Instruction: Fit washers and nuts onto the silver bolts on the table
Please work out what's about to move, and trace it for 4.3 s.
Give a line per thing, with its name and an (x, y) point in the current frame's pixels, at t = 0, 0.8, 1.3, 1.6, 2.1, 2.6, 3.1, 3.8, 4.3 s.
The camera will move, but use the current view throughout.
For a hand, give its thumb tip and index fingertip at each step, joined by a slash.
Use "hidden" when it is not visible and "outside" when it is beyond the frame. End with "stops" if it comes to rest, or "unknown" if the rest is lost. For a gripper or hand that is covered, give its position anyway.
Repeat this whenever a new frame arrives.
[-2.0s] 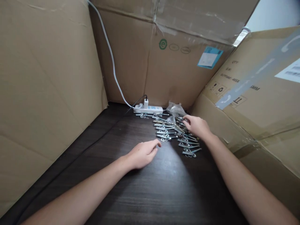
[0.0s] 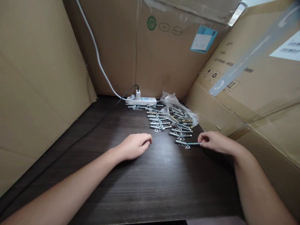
silver sleeved bolt: (188, 144) (172, 142) (160, 136) (149, 133) (151, 131) (149, 133) (150, 133) (152, 135) (158, 144)
flat silver washer: (187, 147) (187, 147) (187, 147) (187, 147) (187, 147) (187, 147) (187, 147) (181, 147) (158, 137)
left hand: (149, 143)/(151, 146) (150, 145)/(155, 144) (150, 144)/(156, 136) (151, 143)/(154, 128) (153, 142)/(150, 120) (150, 143)/(150, 123) (149, 140)/(151, 124) (150, 143)/(153, 126) (157, 154)/(163, 133)
right hand: (202, 145)/(200, 145) (184, 143)/(183, 143) (172, 140)/(170, 139) (156, 139)/(156, 137) (153, 138)/(153, 137) (151, 142)/(150, 140) (184, 140)/(184, 141) (185, 145)/(184, 147) (162, 133)/(160, 132)

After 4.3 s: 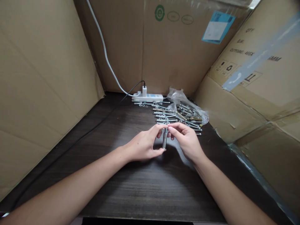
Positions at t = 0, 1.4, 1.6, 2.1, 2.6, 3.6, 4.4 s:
silver sleeved bolt: (165, 139) (163, 137) (161, 136) (160, 133) (162, 136) (165, 135) (165, 137)
flat silver washer: (167, 128) (163, 128) (161, 129) (160, 127) (162, 130) hidden hidden
small spring washer: hidden hidden hidden (184, 143) (176, 130) (167, 125) (169, 126)
left hand: (163, 150)/(170, 129) (163, 150)/(164, 128) (162, 148)/(164, 127) (161, 144)/(162, 124) (161, 148)/(164, 127) (164, 147)/(168, 126) (163, 148)/(169, 131)
right hand: (169, 129)/(166, 128) (164, 132)/(162, 132) (174, 129)/(171, 127) (188, 144)/(186, 143) (179, 134)/(177, 135) (169, 126)/(165, 124) (170, 125)/(165, 126)

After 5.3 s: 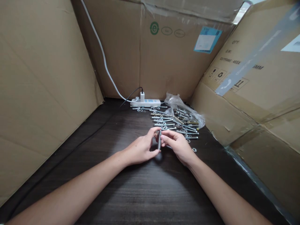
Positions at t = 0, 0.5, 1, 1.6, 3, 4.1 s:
silver sleeved bolt: (159, 140) (150, 127) (154, 134) (158, 138) (162, 143) (159, 143)
small spring washer: (161, 132) (155, 136) (156, 143) (164, 131) (165, 131) (160, 134)
left hand: (158, 151)/(162, 131) (150, 137)/(149, 120) (153, 143)/(154, 125) (155, 147)/(160, 129) (158, 152)/(166, 136) (157, 151)/(163, 133)
right hand: (161, 137)/(158, 136) (158, 140)/(155, 135) (157, 144)/(158, 141) (164, 135)/(167, 136) (165, 131)/(163, 130) (161, 135)/(157, 134)

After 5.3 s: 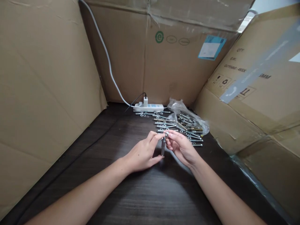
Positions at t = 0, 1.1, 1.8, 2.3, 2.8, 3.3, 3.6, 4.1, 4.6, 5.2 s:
silver sleeved bolt: (163, 146) (161, 149) (163, 153) stops
silver hex nut: (166, 135) (166, 139) (167, 143) (167, 142) (166, 142) (167, 143) (168, 141) (168, 143) (169, 141) (166, 143)
left hand: (160, 156)/(166, 136) (158, 157)/(167, 137) (160, 161)/(168, 143) (160, 161)/(168, 141) stops
right hand: (169, 135)/(164, 133) (165, 140)/(162, 138) (164, 146)/(164, 143) (166, 145)/(165, 143) (166, 145)/(166, 142) (165, 145)/(167, 144) (167, 141)/(165, 143) (167, 144)/(164, 143) (170, 140)/(167, 142) (174, 135)/(167, 141)

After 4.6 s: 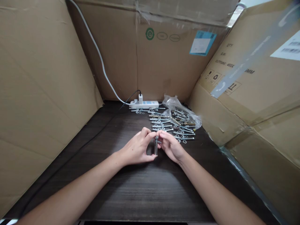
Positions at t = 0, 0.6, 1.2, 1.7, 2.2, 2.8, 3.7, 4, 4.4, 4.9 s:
silver sleeved bolt: (156, 145) (155, 144) (153, 142) (152, 141) (155, 146) (156, 134) (184, 115) (186, 116) hidden hidden
silver hex nut: (157, 136) (156, 137) (154, 135) (152, 134) (155, 138) (160, 130) hidden hidden hidden hidden
left hand: (154, 155)/(159, 135) (153, 153)/(159, 135) (152, 151)/(156, 135) (151, 150)/(155, 135) (153, 153)/(157, 138) (153, 141)/(150, 144) (145, 136)/(148, 139) (144, 136)/(147, 139) (143, 136)/(146, 137) (167, 138)/(169, 137)
right hand: (161, 135)/(158, 137) (165, 130)/(159, 136) (167, 130)/(160, 137) (169, 129)/(166, 138) (155, 138)/(155, 140) (161, 131)/(159, 130) (182, 117)/(181, 117) (184, 117)/(183, 117) (192, 132)/(191, 133) (190, 141)/(188, 140)

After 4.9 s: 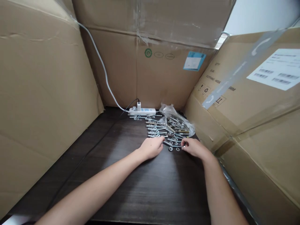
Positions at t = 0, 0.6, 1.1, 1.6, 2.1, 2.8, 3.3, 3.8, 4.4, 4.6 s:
silver sleeved bolt: (172, 146) (154, 137) (146, 142) (145, 140) (145, 139) (148, 148) (146, 148) (146, 150) (137, 137) (135, 139)
thin silver washer: (178, 149) (178, 149) (178, 149) (178, 149) (178, 149) (154, 144) (150, 145) (149, 146) (140, 136) (139, 136)
left hand: (162, 145)/(164, 144) (149, 138)/(149, 137) (148, 147)/(149, 148) (147, 148)/(147, 148) (147, 146)/(145, 148) (148, 154)/(147, 155) (148, 154)/(150, 153) (151, 157)/(153, 154) (141, 140)/(140, 143) (138, 134)/(142, 142)
right hand: (183, 148)/(182, 147) (163, 144)/(162, 144) (146, 150)/(146, 144) (159, 152)/(156, 147) (179, 150)/(178, 149) (156, 144)/(154, 146) (154, 149)/(149, 144) (154, 150)/(148, 146) (174, 148)/(173, 148) (173, 152)/(171, 148)

